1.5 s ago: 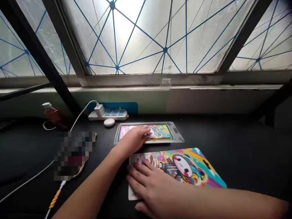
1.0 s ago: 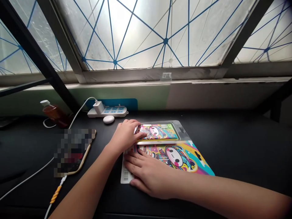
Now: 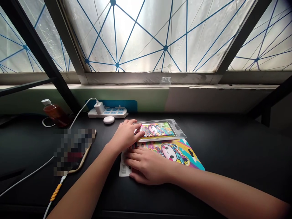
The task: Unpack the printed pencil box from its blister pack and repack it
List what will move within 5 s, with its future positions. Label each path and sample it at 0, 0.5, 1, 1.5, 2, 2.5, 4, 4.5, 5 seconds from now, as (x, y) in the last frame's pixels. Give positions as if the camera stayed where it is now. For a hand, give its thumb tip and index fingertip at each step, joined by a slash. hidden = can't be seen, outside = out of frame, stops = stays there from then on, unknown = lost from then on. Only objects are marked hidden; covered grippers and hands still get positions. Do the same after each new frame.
colorful printed pencil box: (149, 130) (148, 131) (149, 130) (148, 130) (149, 129) (149, 130) (153, 157) (159, 156) (160, 152)
left hand: (143, 132)/(142, 125) (144, 132)/(143, 127) (144, 132)/(142, 125) (143, 131)/(142, 125) (143, 132)/(141, 124) (139, 131)/(137, 121) (133, 173)/(132, 137) (136, 168)/(125, 133) (139, 161)/(129, 131)
right hand: (130, 175)/(124, 166) (130, 176)/(124, 166) (130, 175)/(123, 166) (131, 174)/(124, 167) (158, 135)/(157, 125) (158, 132)/(161, 125) (159, 163)/(160, 154) (173, 133)/(171, 126) (177, 136)/(175, 139)

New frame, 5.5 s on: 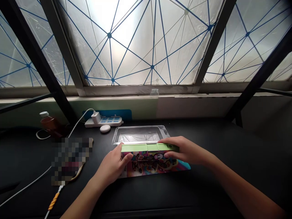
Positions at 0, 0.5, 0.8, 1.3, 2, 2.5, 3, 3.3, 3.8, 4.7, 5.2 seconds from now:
colorful printed pencil box: (150, 155) (152, 155) (151, 150) (151, 140) (149, 142) (151, 140) (149, 127) (139, 122) (138, 128) (139, 130) (137, 131)
clear plastic blister tray: (142, 134) (142, 134) (142, 134) (142, 134) (142, 134) (142, 134) (142, 134) (142, 134) (142, 134) (140, 129) (138, 128)
printed cardboard backing card: (153, 167) (153, 167) (153, 167) (153, 167) (153, 167) (153, 167) (153, 167) (153, 167) (153, 167) (152, 154) (157, 168)
left hand: (133, 152)/(131, 149) (139, 170)/(130, 145) (139, 165)/(130, 137) (142, 154)/(131, 125) (134, 152)/(130, 128) (132, 151)/(128, 125) (130, 134)/(123, 118) (123, 125)/(120, 119) (122, 129)/(122, 124) (141, 129)/(139, 124) (139, 130)/(138, 125)
right hand: (165, 155)/(158, 144) (148, 157)/(148, 143) (147, 150)/(146, 144) (146, 137)/(148, 132) (175, 152)/(173, 147) (169, 135)/(167, 128) (161, 136)/(161, 118) (148, 126)/(150, 115) (149, 130)/(149, 119) (144, 160)/(140, 146) (144, 152)/(150, 150)

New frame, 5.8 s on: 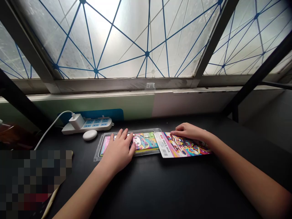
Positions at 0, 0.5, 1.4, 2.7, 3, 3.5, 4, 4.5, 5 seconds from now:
colorful printed pencil box: (130, 143) (132, 146) (132, 146) (146, 146) (146, 147) (144, 143) (142, 138) (143, 149) (145, 150)
clear plastic blister tray: (132, 144) (137, 145) (143, 139) (157, 128) (151, 136) (149, 131) (146, 124) (146, 143) (149, 146)
printed cardboard backing card: (186, 144) (195, 140) (193, 137) (174, 143) (166, 142) (153, 145) (148, 137) (149, 157) (151, 160)
left hand: (134, 143)/(132, 134) (135, 145)/(135, 137) (136, 144)/(135, 137) (131, 133)/(131, 129) (111, 135)/(112, 132) (122, 137)/(115, 131) (98, 134)/(104, 129) (122, 169)/(128, 143) (124, 164)/(131, 140)
right hand: (170, 133)/(181, 138) (174, 131)/(181, 136) (173, 127)/(177, 133) (163, 135)/(163, 130) (160, 144)/(159, 130) (156, 138)/(158, 131) (172, 141)/(183, 141) (176, 160)/(174, 157) (166, 161)/(156, 136)

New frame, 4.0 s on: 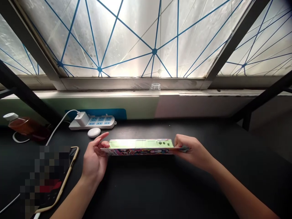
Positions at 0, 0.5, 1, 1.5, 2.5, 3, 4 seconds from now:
colorful printed pencil box: (141, 144) (142, 153) (144, 154) (140, 153) (139, 145) hidden hidden
clear plastic blister tray: (143, 146) (143, 154) (145, 156) (141, 155) (141, 146) hidden hidden
printed cardboard backing card: (146, 151) (146, 166) (147, 167) (143, 166) (143, 151) (145, 149) (154, 148)
left hand: (100, 137)/(106, 132) (121, 169)/(128, 145) (123, 165)/(131, 143) (121, 166)/(121, 138) (121, 150)/(118, 141) (121, 162)/(128, 154) (128, 165)/(128, 137)
right hand: (171, 149)/(183, 151) (174, 166)/(172, 163) (163, 166)/(156, 140) (163, 166)/(156, 141) (169, 151)/(168, 141) (172, 158)/(160, 144) (145, 173)/(134, 150)

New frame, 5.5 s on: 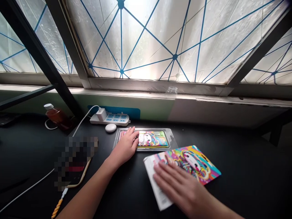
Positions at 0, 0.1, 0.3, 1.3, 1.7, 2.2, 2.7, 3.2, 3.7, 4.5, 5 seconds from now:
colorful printed pencil box: (144, 139) (146, 140) (147, 140) (150, 141) (148, 141) (145, 138) (152, 173) (159, 159) (155, 154) stops
clear plastic blister tray: (146, 140) (148, 141) (149, 141) (153, 142) (151, 142) (155, 130) stops
printed cardboard backing card: (182, 172) (176, 181) (167, 178) (157, 172) (159, 169) stops
left hand: (138, 138)/(140, 133) (136, 135)/(140, 131) (136, 136)/(140, 133) (141, 143)/(143, 136) (141, 142)/(142, 134) (136, 140)/(135, 131) (144, 182)/(148, 150) (141, 170)/(146, 148) (138, 160)/(139, 132) (132, 166)/(125, 134) (135, 157)/(132, 146)
right hand: (170, 189)/(153, 177) (153, 209)/(140, 195) (128, 210)/(128, 176) (139, 172)/(142, 172) (154, 147)/(155, 135) (158, 140)/(159, 135) (171, 177)/(162, 171) (156, 169)/(156, 155) (156, 162)/(158, 155) (179, 135)/(174, 134) (180, 166)/(175, 147)

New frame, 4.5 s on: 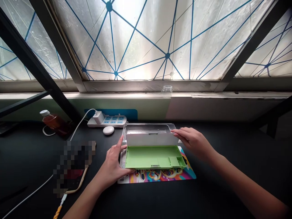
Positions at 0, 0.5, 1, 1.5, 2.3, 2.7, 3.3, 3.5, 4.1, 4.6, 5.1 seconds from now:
colorful printed pencil box: (154, 155) (155, 154) (158, 162) (157, 158) (158, 159) (159, 158) (150, 132) (148, 136) (145, 136) (145, 136) (143, 138)
clear plastic blister tray: (152, 131) (152, 131) (152, 131) (152, 131) (152, 131) (152, 131) (152, 131) (152, 131) (147, 136) (147, 135) (146, 139)
printed cardboard backing card: (156, 168) (156, 168) (156, 168) (156, 168) (156, 168) (156, 168) (156, 168) (156, 168) (156, 168) (156, 167) (160, 181)
left hand: (131, 167)/(122, 136) (133, 159)/(130, 147) (138, 177)/(134, 145) (138, 172)/(128, 137) (134, 170)/(133, 145) (132, 168)/(130, 141) (130, 139)/(127, 125) (128, 140)/(125, 128) (129, 141)/(130, 134) (145, 143)/(143, 142) (145, 142)/(148, 134)
right hand: (176, 134)/(171, 132) (178, 164)/(172, 145) (180, 148)/(175, 144) (149, 154)/(153, 150) (191, 173)/(181, 165) (179, 170)/(175, 147) (168, 139)/(163, 127) (165, 142)/(160, 131) (164, 149)/(157, 145) (152, 168)/(154, 153) (156, 164)/(163, 160)

